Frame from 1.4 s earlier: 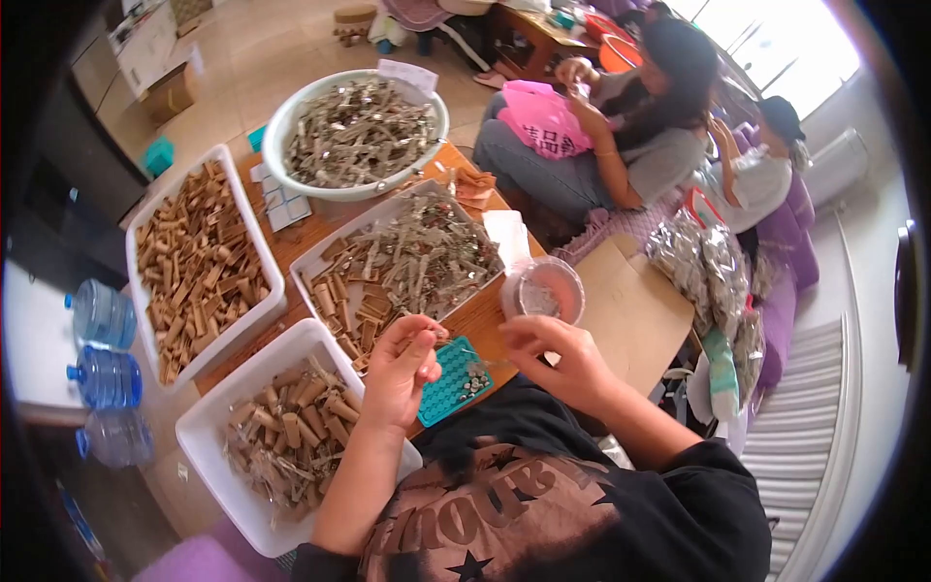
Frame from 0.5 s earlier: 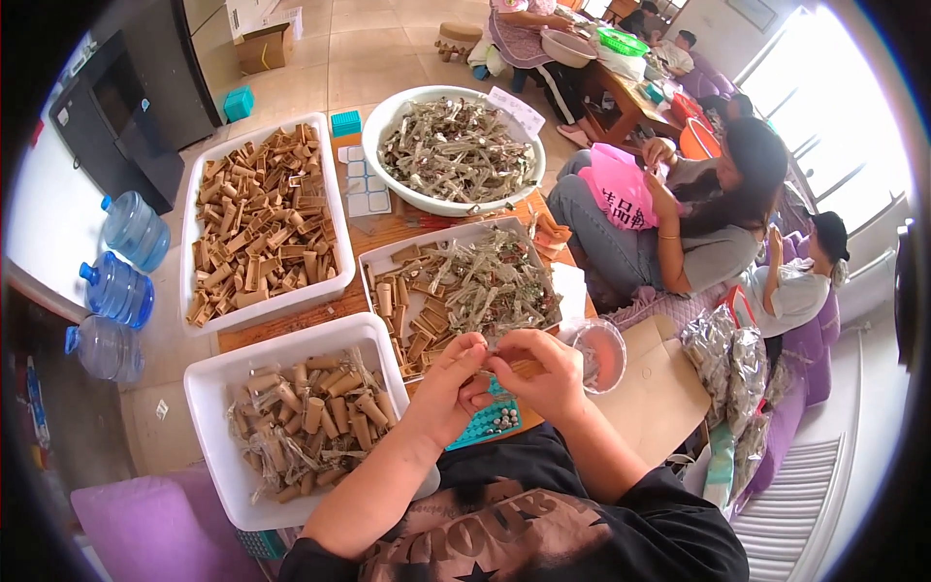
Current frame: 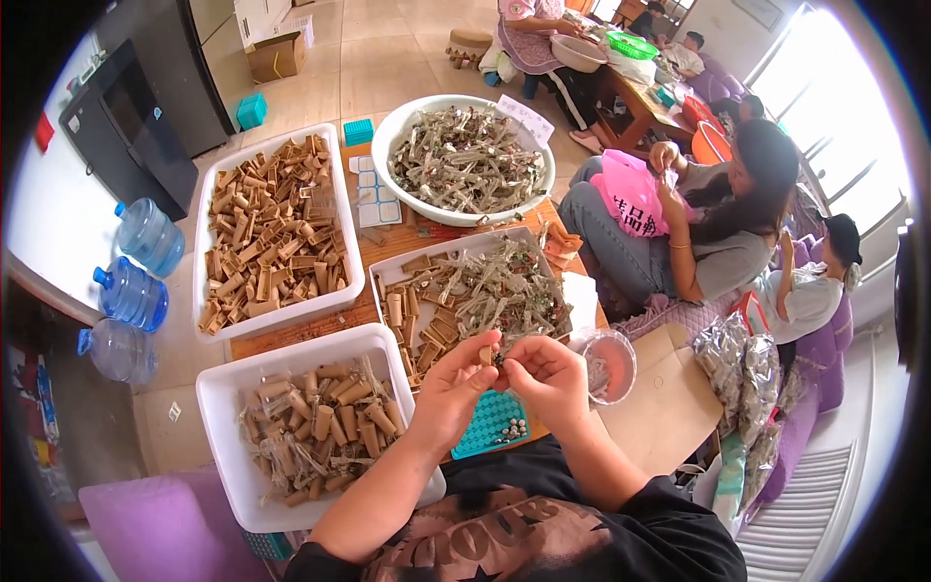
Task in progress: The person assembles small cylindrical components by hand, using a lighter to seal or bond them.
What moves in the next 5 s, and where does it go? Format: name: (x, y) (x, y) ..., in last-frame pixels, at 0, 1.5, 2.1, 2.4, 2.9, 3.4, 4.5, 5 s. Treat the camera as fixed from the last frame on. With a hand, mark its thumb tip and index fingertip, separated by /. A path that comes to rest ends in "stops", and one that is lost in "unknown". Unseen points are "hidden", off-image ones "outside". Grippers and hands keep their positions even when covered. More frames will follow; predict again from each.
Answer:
tan plastic cork-shaped half shell: (489, 355) (475, 363) (449, 396) (449, 401) (453, 403) (454, 400) hidden (452, 397)
bundled LED wire string with small circuit board: (499, 359) hidden (475, 435) (471, 435) (470, 439) (471, 441) hidden (470, 437)
left hand: (490, 368)/(495, 332) (471, 378)/(463, 360) (434, 385)/(451, 372) (436, 388)/(451, 377) (443, 390)/(457, 381) (443, 390)/(457, 377) unknown
right hand: (507, 363)/(509, 357) (484, 393)/(485, 341) (519, 424)/(511, 418) (522, 431)/(510, 425) (516, 431)/(505, 423) (512, 419)/(502, 409) (509, 428)/(502, 418) (500, 421)/(496, 411)

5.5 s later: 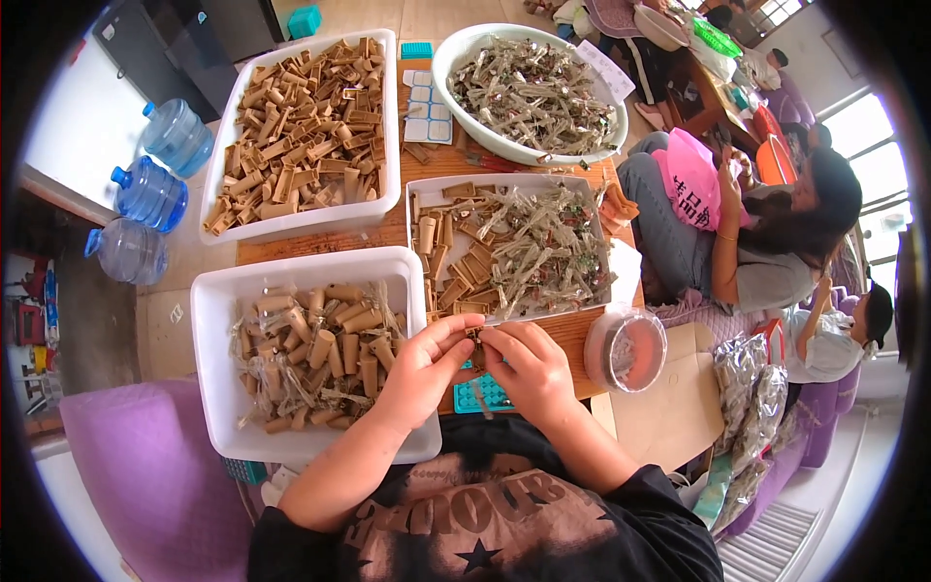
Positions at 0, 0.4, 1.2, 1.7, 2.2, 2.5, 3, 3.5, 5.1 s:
tan plastic cork-shaped half shell: (476, 346) (470, 349) (473, 357) (472, 347) (476, 343) (477, 346) (437, 325) (447, 331) (435, 317)
bundled LED wire string with small circuit board: (482, 397) (483, 411) (467, 411) (466, 399) (476, 397) (482, 395) (458, 378) (463, 386) (417, 378)
tan plastic cork-shaped cover half: hidden hidden hidden hidden hidden hidden hidden (459, 305) (438, 309)
left hand: (473, 341)/(481, 319) (471, 341)/(481, 322) (474, 347)/(484, 329) (479, 349)/(483, 319) (477, 357)/(482, 318) (472, 353)/(481, 320) (417, 318)/(427, 287) (431, 327)/(443, 295) (428, 334)/(423, 294)
right hand: (490, 348)/(488, 331) (493, 369)/(480, 337) (515, 367)/(513, 357) (489, 347)/(489, 333) (483, 343)/(485, 304) (488, 341)/(476, 312) (466, 296)/(463, 275) (467, 322)/(465, 286) (449, 339)/(448, 301)

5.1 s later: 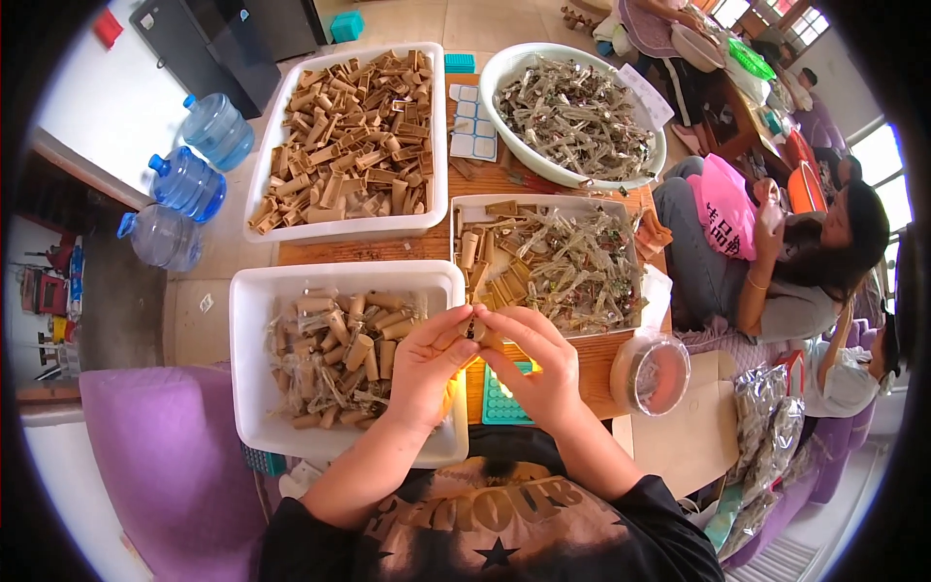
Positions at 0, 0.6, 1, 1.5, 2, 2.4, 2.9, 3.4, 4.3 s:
tan plastic cork-shaped half shell: (474, 330) (479, 342) (489, 362) (491, 363) (494, 366) (511, 384) (542, 374) (484, 377) (511, 383)
bundled LED wire string with small circuit board: (452, 387) (458, 382) (461, 378) (469, 384) (531, 403) (540, 414) (573, 395) (505, 413) (507, 422)
tan plastic cork-shaped cover half: (477, 323) (479, 335) (489, 354) (491, 356) (494, 359) (511, 380) (543, 369) (487, 372) (513, 375)
left hand: (466, 346)/(463, 307) (483, 358)/(483, 316) (500, 372)/(504, 331) (499, 377)/(500, 342) (490, 380)/(490, 346) (509, 401)/(523, 365) (528, 402)/(540, 370) (511, 400)/(503, 390) (528, 395)/(518, 403)
right hand: (485, 352)/(488, 317) (484, 358)/(495, 325) (490, 370)/(491, 339) (480, 377)/(481, 329) (505, 382)/(503, 344) (515, 396)/(519, 364) (523, 391)/(526, 360) (635, 376)/(639, 368) (655, 379)/(654, 372)

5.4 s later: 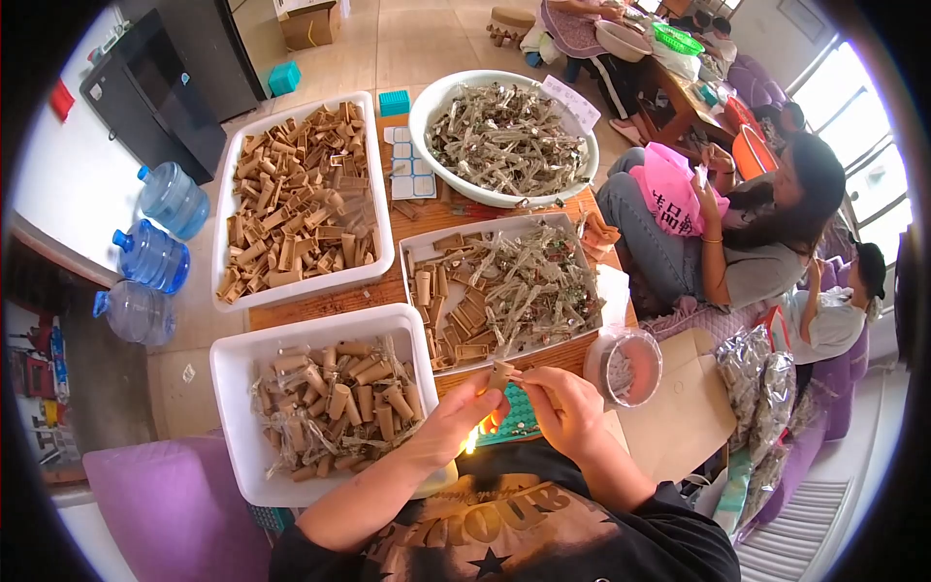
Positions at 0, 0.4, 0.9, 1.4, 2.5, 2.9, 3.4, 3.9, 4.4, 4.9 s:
left hand: (498, 390)/(517, 379) (501, 394)/(507, 387) (490, 388)/(497, 389) (485, 385)/(497, 387) (383, 346)/(388, 325) (510, 407)/(509, 401) (510, 407)/(508, 402) (505, 409)/(506, 403) (503, 411)/(501, 407) (498, 415)/(500, 408)
right hand: (529, 385)/(530, 375) (521, 394)/(517, 377) (510, 384)/(512, 365) (504, 383)/(511, 370) (456, 285)/(451, 256) (472, 269)/(462, 269) (467, 280)/(435, 266) (438, 285)/(421, 277) (470, 303)/(443, 291) (468, 314)/(443, 306)

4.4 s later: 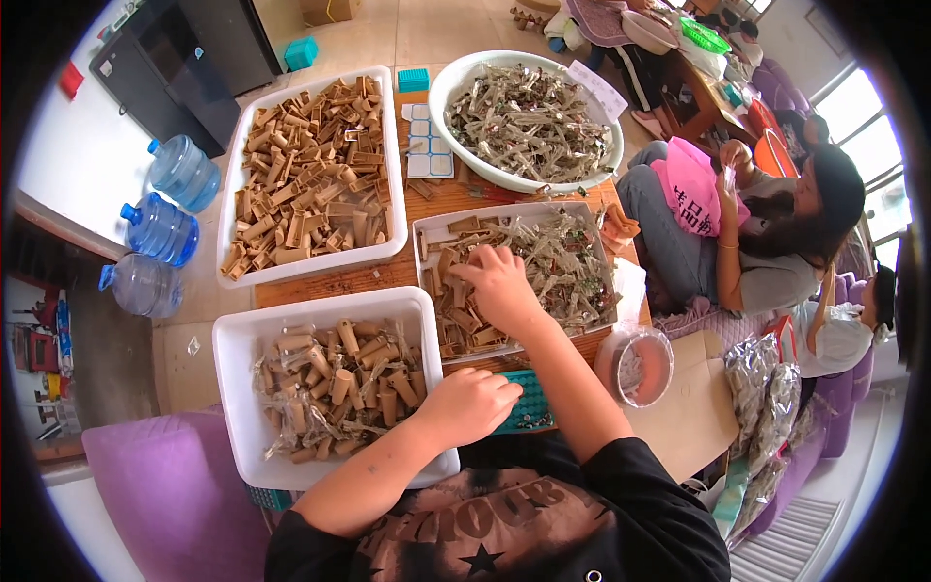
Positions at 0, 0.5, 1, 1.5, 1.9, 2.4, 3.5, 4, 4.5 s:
tan plastic cork-shaped half shell: hidden hidden (442, 337) (445, 332) (448, 328) (465, 331) (473, 338) (432, 335) (459, 348)
left hand: (509, 403)/(508, 398) (504, 406)/(507, 400) (499, 410)/(503, 403) (499, 412)/(502, 405) (510, 390)/(514, 391) (467, 337)/(490, 329) (469, 330)/(488, 326) (446, 326)/(454, 330) (478, 345)/(490, 335)
right hand: (481, 289)/(455, 275) (479, 301)/(454, 291) (485, 317)/(453, 301) (467, 337)/(451, 319) (454, 335)/(455, 317) (503, 366)/(494, 359) (504, 362)/(509, 357) (500, 378)/(512, 365) (484, 352)/(490, 330)

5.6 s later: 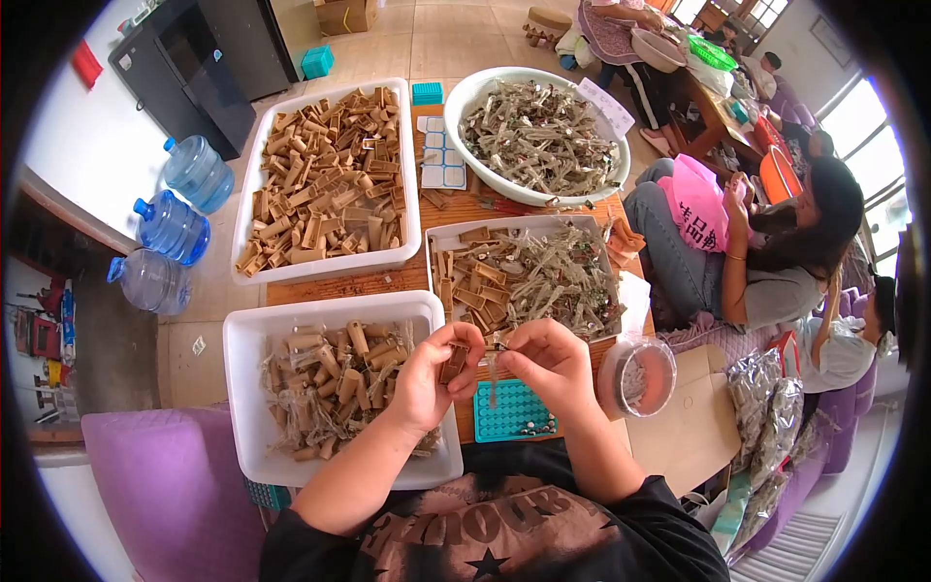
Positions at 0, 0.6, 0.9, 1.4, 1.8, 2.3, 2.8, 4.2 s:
tan plastic cork-shaped half shell: (454, 364) (470, 338) (475, 343) (483, 355) (475, 343) (468, 344) (472, 351) (472, 354)
bundled LED wire string with small circuit board: (493, 378) (474, 376) (469, 411) (476, 409) (481, 408) (483, 390) (482, 400) (488, 396)
left hand: (461, 342)/(475, 342) (472, 350)/(476, 311) (476, 362)/(476, 319) (485, 372)/(490, 331) (469, 344)/(474, 314) (461, 343)/(470, 322) (471, 358)/(466, 346) (458, 339)/(472, 329)
right hand: (502, 362)/(507, 348) (487, 359)/(487, 346) (498, 354)/(495, 345) (498, 359)/(504, 347) (477, 374)/(492, 324) (480, 369)/(492, 367) (489, 383)/(496, 384) (518, 427)/(514, 415)

